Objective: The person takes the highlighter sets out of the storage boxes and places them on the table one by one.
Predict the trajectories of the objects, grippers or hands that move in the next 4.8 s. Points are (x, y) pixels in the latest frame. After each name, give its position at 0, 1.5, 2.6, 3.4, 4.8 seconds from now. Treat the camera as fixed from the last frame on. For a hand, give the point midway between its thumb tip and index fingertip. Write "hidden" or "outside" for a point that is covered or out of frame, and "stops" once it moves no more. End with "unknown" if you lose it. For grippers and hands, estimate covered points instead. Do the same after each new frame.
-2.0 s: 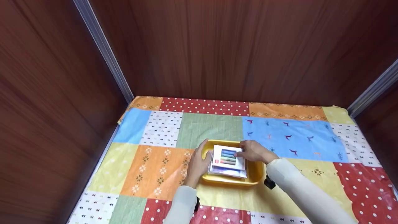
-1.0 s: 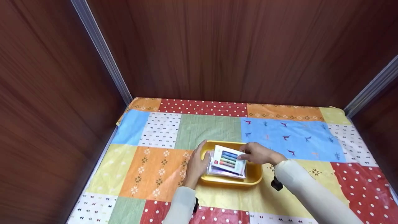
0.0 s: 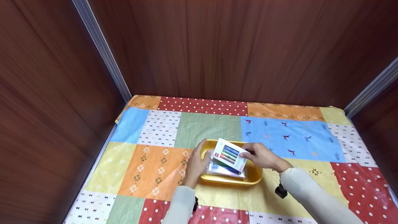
white cardboard highlighter box: (230, 154) (243, 149) (257, 149) (269, 153) (274, 163)
right hand: (242, 154) (255, 152) (269, 156) (280, 161) (285, 171)

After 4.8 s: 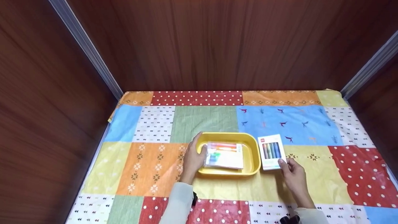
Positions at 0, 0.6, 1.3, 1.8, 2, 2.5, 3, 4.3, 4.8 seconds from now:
right hand: (283, 159) (283, 162) (282, 164) (283, 165) (283, 166) (285, 168) (286, 169) (280, 160) (272, 156)

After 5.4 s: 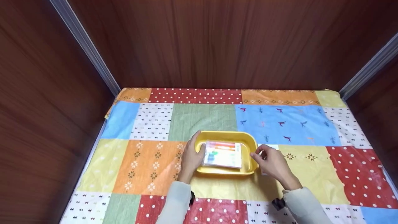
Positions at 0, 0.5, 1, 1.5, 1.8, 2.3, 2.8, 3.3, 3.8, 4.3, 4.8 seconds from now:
right hand: (256, 153) (250, 150) (245, 148) (242, 146) (239, 145) (236, 145) (233, 142) (232, 141) (233, 145) stops

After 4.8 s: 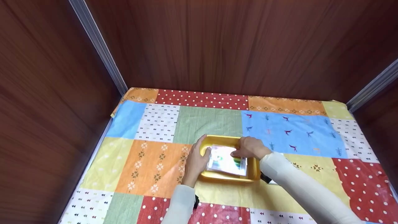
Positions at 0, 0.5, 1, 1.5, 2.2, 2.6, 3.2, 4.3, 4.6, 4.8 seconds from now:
clear pack of neon highlighters: (228, 160) (228, 160) (228, 161) (234, 165) (237, 164) (241, 160) (244, 156) (258, 146) (264, 143) (267, 143)
right hand: (239, 152) (240, 152) (242, 153) (247, 156) (252, 157) (256, 155) (260, 150) (274, 144) (280, 143) (283, 142)

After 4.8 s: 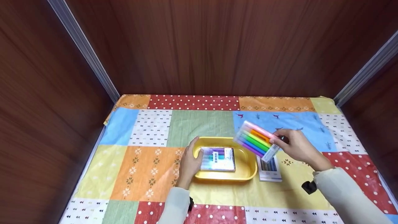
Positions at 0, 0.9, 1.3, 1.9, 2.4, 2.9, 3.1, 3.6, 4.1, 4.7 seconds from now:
clear pack of neon highlighters: (257, 141) (267, 144) (273, 146) (282, 150) (287, 154) (292, 161) (293, 161) (293, 164) stops
right hand: (272, 139) (282, 143) (289, 146) (298, 150) (303, 157) (310, 164) (311, 165) (312, 168) (310, 171) (313, 173)

